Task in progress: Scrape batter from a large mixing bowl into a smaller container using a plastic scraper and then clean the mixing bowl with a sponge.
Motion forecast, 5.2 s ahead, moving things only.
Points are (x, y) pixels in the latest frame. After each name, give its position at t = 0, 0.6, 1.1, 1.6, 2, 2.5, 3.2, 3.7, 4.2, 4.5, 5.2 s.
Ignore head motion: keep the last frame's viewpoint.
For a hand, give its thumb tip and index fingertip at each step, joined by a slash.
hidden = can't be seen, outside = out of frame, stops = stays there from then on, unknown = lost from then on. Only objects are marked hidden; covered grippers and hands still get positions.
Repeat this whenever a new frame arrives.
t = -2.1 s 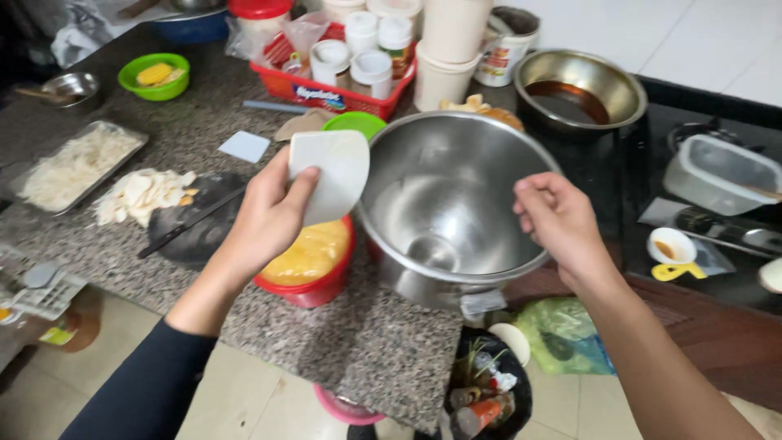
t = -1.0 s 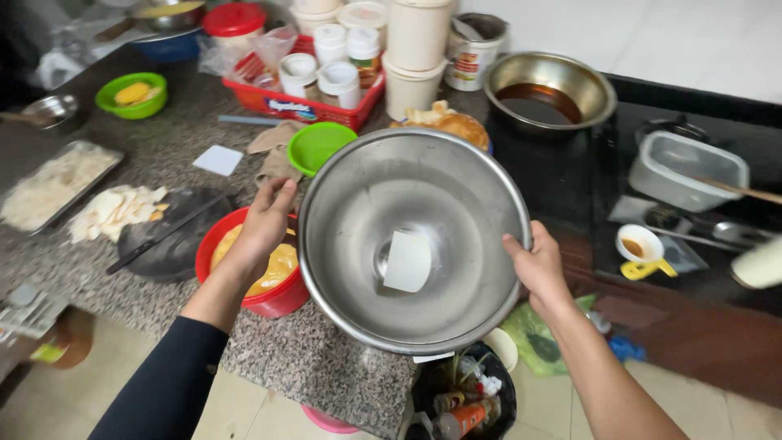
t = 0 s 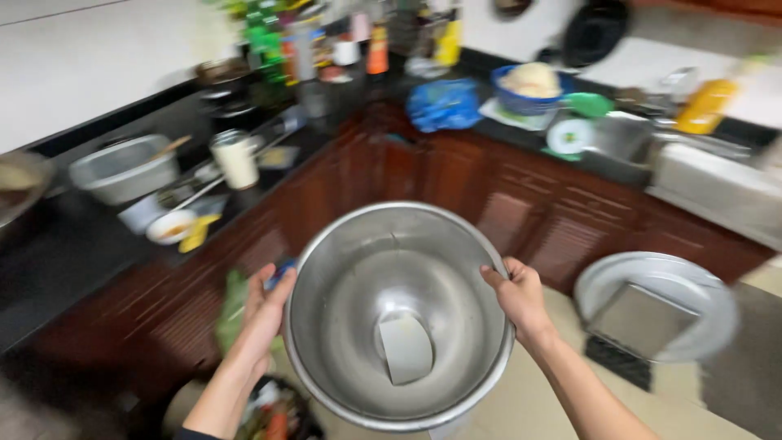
large steel mixing bowl: (398, 315) (637, 278) (654, 203) (534, 141) (479, 113) (441, 87) (431, 74) stops
white plastic scraper: (406, 348) (642, 313) (642, 226) (539, 160) (489, 131) (452, 101) (449, 74) hidden hidden hidden hidden
rectangular metal baking tray: (721, 192) (721, 192) (721, 192) (721, 192) (721, 192) (721, 192) (721, 192) (721, 192) (721, 192) (715, 206) (778, 226)
left hand: (287, 271)/(271, 265) (576, 195)/(547, 194) (601, 137)/(583, 137) (490, 104)/(474, 92) (436, 83)/(433, 63) (409, 56)/(407, 40) (410, 35)/(403, 13) (567, 7)/outside (655, 151)/(653, 147) (654, 178)/(639, 174) (702, 189)/(694, 186)
right hand: (484, 266)/(491, 282) (756, 279)/(762, 289) (754, 189)/(752, 199) (603, 112)/(605, 114) (535, 89)/(534, 90) (494, 65)/(494, 73) (489, 50)/(501, 55) (633, 50)/(632, 61) (732, 250)/(724, 257) (725, 251)/(716, 253) outside

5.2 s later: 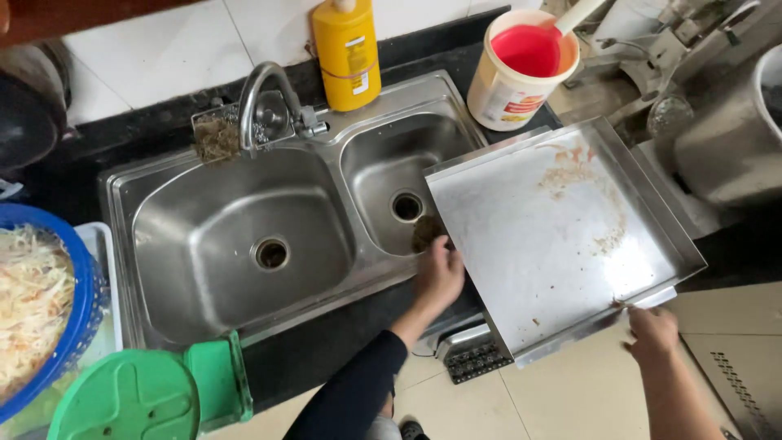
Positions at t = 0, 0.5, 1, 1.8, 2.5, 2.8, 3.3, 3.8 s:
brown scouring sponge: (426, 232) (426, 232) (426, 232) (415, 259) (360, 228) (348, 266) outside hidden
left hand: (459, 253)/(444, 237) (368, 202)/(363, 192) (279, 167)/(276, 165) (431, 263)/(424, 256) (319, 200)/(358, 192) (297, 228)/(338, 210) outside unknown
right hand: (628, 306)/(634, 308) (527, 222)/(531, 212) (432, 197)/(430, 188) (512, 229)/(506, 223) (441, 215)/(435, 219) (423, 210)/(416, 213) outside outside

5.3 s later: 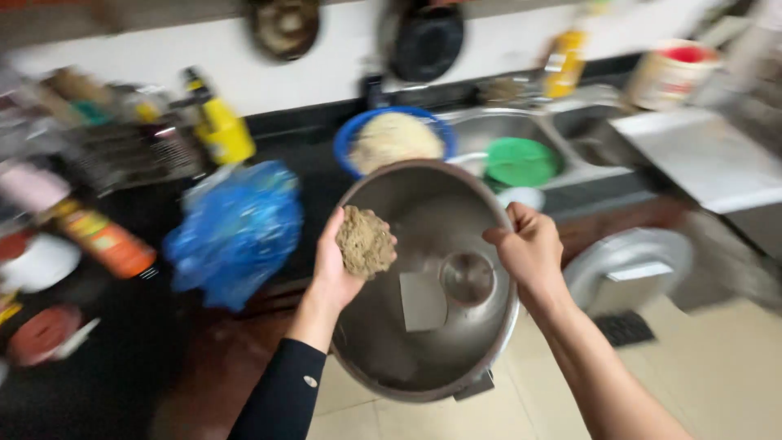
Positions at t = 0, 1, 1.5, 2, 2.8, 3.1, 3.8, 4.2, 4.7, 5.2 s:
large steel mixing bowl: (425, 281) outside outside outside (732, 22) (690, 11) (614, 39) (587, 70) (560, 87) (551, 90)
white plastic scraper: (423, 301) outside outside outside outside outside (633, 19) (600, 55) (568, 77) (556, 82)
brown scouring sponge: (365, 242) outside outside outside outside outside outside (597, 28) (567, 59) (556, 62)
left hand: (335, 209)/(367, 214) outside outside outside outside outside outside (587, 25)/(589, 26) (560, 55)/(562, 56) (551, 56)/(551, 58)
right hand: (491, 233)/(505, 241) outside outside outside outside outside (634, 12)/(632, 14) (601, 47)/(599, 50) (582, 67)/(582, 68) (576, 73)/(576, 73)

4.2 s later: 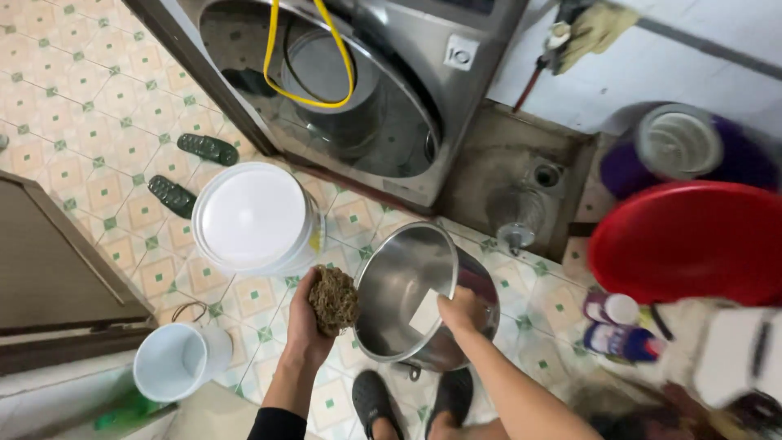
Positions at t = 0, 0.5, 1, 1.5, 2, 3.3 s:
large steel mixing bowl: (418, 296) (384, 266) (371, 254) (325, 233) (310, 235) (310, 235)
white plastic scraper: (425, 312) (375, 276) (352, 262) (332, 262) (304, 264) (316, 227)
brown scouring sponge: (332, 298) (339, 261) (329, 240) (312, 227) (279, 234) (284, 228)
left hand: (309, 270)/(332, 268) (324, 241)/(340, 242) (318, 222)/(334, 221) (299, 210)/(317, 208) (267, 215)/(284, 216) (267, 210)/(286, 211)
right hand: (441, 297)/(445, 295) (428, 275)/(428, 278) (421, 271)/(422, 271) (373, 249)/(372, 250) (341, 249)/(355, 242) (315, 222)/(306, 216)

